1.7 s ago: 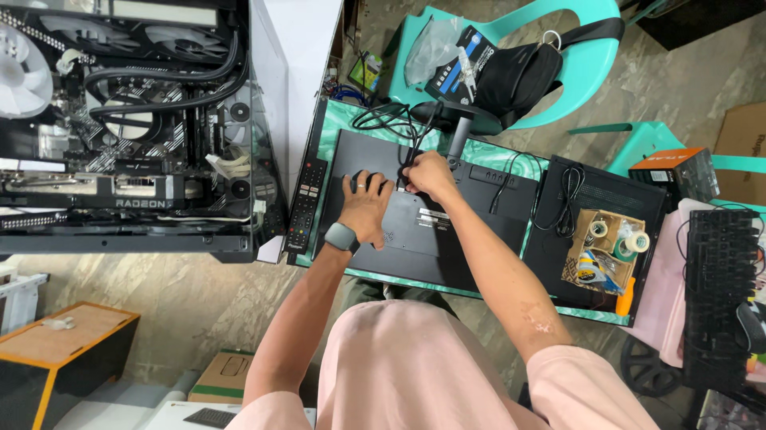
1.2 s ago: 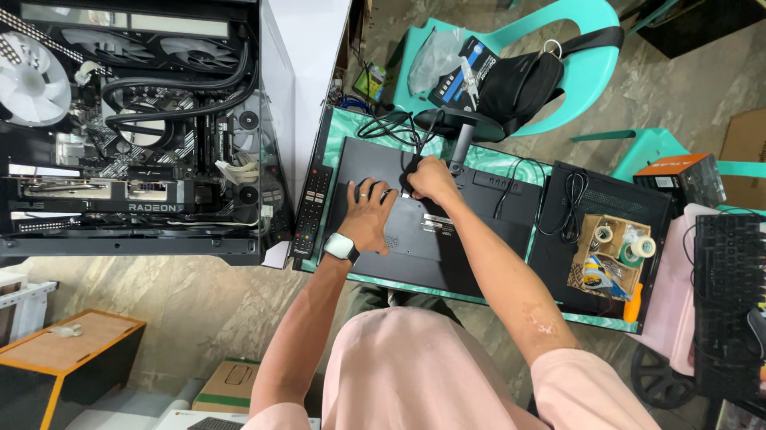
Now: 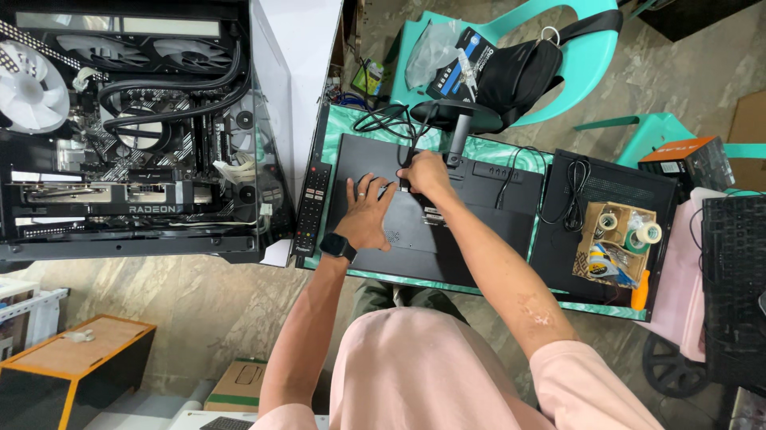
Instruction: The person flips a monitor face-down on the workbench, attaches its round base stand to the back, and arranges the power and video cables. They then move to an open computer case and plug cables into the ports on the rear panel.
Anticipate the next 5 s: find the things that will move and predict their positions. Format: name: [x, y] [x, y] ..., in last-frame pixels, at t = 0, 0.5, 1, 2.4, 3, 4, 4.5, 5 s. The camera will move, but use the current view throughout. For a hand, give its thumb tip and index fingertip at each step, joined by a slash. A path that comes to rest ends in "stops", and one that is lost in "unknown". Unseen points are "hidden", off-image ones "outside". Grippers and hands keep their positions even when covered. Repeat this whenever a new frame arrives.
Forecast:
left hand: [386, 252]/[395, 182] [388, 250]/[396, 183] [397, 236]/[396, 181] [406, 174]/[403, 169] [416, 192]/[403, 171] [394, 250]/[396, 188] [396, 249]/[396, 185] [397, 248]/[394, 181]

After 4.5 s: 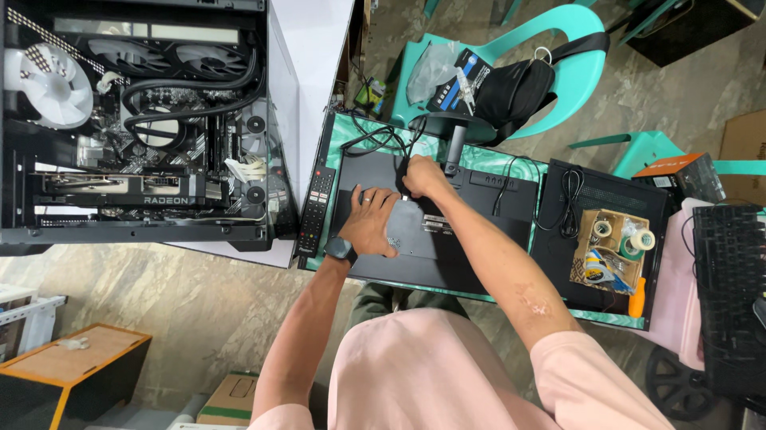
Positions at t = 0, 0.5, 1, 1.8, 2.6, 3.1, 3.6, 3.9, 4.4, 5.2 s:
black monitor with round stand: [432, 226] [432, 226] [432, 226] [432, 226] [432, 226] [432, 226] [432, 226] [430, 223] [449, 210] [455, 204]
black HDMI video cable: [385, 141] [386, 140] [389, 141] [385, 137] [389, 140] [375, 143] [340, 176] [322, 180] [333, 171] [347, 166]
left hand: [395, 256]/[397, 193] [397, 255]/[395, 190] [394, 257]/[393, 194] [399, 253]/[393, 187] [390, 257]/[390, 191] [399, 182]/[387, 163] [374, 172]/[377, 172] [350, 181]/[348, 181] [366, 172]/[370, 172] [376, 166]/[376, 160]
right hand: [404, 177]/[413, 183] [396, 184]/[413, 180] [396, 184]/[416, 172] [395, 185]/[415, 180] [399, 181]/[417, 181] [394, 192]/[401, 192] [434, 153]/[443, 152] [433, 139]/[448, 144] [473, 130]/[485, 133] [477, 157]/[479, 161]

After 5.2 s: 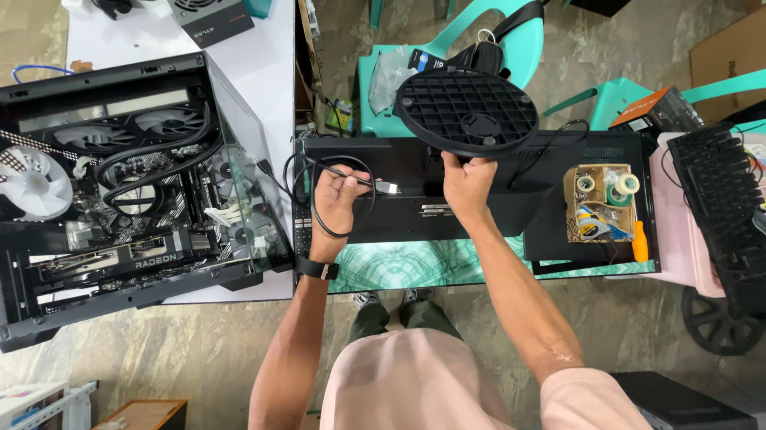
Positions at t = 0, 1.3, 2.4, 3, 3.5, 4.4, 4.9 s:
black HDMI video cable: [326, 185] [365, 189] [360, 177] [361, 170] [375, 167] [386, 169] [392, 183]
left hand: [353, 179]/[352, 173] [379, 186]/[394, 174] [390, 176]/[395, 168] [378, 180]/[385, 175] [385, 179]/[393, 168] [391, 183]/[395, 168] [392, 189]/[392, 182]
right hand: [445, 146]/[448, 149] [432, 150]/[435, 158] [435, 152]/[437, 152] [435, 153]/[440, 165] [436, 152]/[441, 164] [433, 153]/[437, 160] [437, 157]/[442, 167]

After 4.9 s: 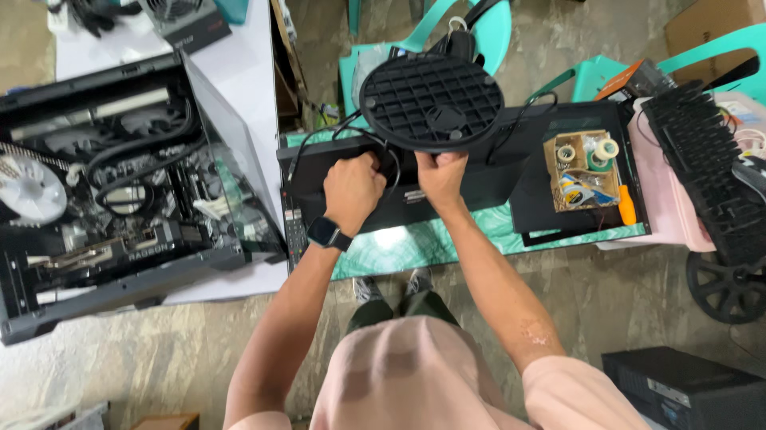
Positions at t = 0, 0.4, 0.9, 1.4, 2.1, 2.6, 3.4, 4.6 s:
black monitor with round stand: [413, 185] [412, 185] [414, 184] [417, 180] [429, 193] [439, 226] [483, 264] [465, 184]
black HDMI video cable: [353, 134] [348, 136] [347, 124] [347, 115] [347, 115] [347, 115] [374, 175] [347, 86]
left hand: [377, 175]/[376, 168] [373, 173]/[373, 161] [385, 231]/[380, 167] [381, 211]/[381, 163] [359, 203]/[315, 181] [367, 222]/[318, 206] [396, 203]/[378, 209] [356, 125]/[363, 121]
right hand: [417, 140]/[424, 149] [416, 129]/[427, 130] [416, 120]/[431, 123] [414, 112]/[426, 109] [424, 103]/[450, 108] [420, 124]/[441, 141] [420, 179]/[449, 188] [437, 161]/[438, 167]

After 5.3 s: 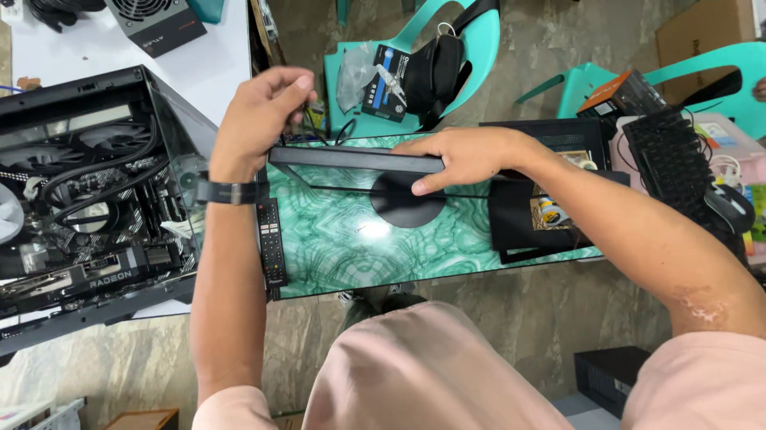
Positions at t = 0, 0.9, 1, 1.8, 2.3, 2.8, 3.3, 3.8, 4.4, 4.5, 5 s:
black monitor with round stand: [437, 170] [418, 217] [413, 215] [414, 203] [428, 205] [395, 190] stops
black HDMI video cable: [317, 123] [448, 55] [473, 61] [478, 76] [438, 85] [497, 104] [539, 134] [520, 168] [529, 214] [536, 220] [482, 225]
left hand: [302, 82]/[309, 80] [435, 79]/[427, 47] [442, 85]/[442, 55] [436, 81]/[441, 55] [412, 143]/[381, 117] [389, 136]/[388, 99] [438, 198]/[451, 184] [430, 205]/[427, 194] [456, 194]/[455, 177] [468, 203]/[465, 181] [409, 212]/[409, 203]
right hand: [417, 195]/[390, 149] [391, 122]/[403, 109] [398, 133]/[409, 120] [467, 34]/[466, 34] [414, 48]/[424, 34] [473, 64]/[484, 62] [530, 93]/[534, 91] [537, 115]/[552, 91] [511, 161]/[500, 163] [506, 164]/[486, 169] [483, 153]/[463, 164]

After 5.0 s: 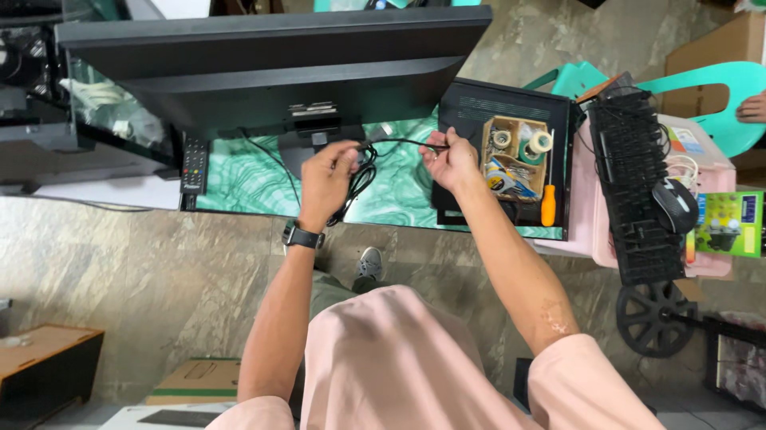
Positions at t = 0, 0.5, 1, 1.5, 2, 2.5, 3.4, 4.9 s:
black HDMI video cable: [393, 142] [360, 161] [336, 168] [251, 179] [170, 191] [171, 193] [124, 85] [60, 7]
left hand: [352, 153]/[355, 144] [318, 153]/[323, 153] [290, 173]/[300, 169] [162, 184]/[176, 181] [37, 192]/[46, 185] [128, 171]/[144, 157] outside [55, 11]/outside
right hand: [451, 119]/[429, 127] [370, 182]/[367, 152] [371, 132]/[376, 127] [379, 152]/[398, 157] [329, 189]/[338, 187] [156, 210]/[136, 186] [75, 46]/[102, 62] [290, 59]/[289, 33]

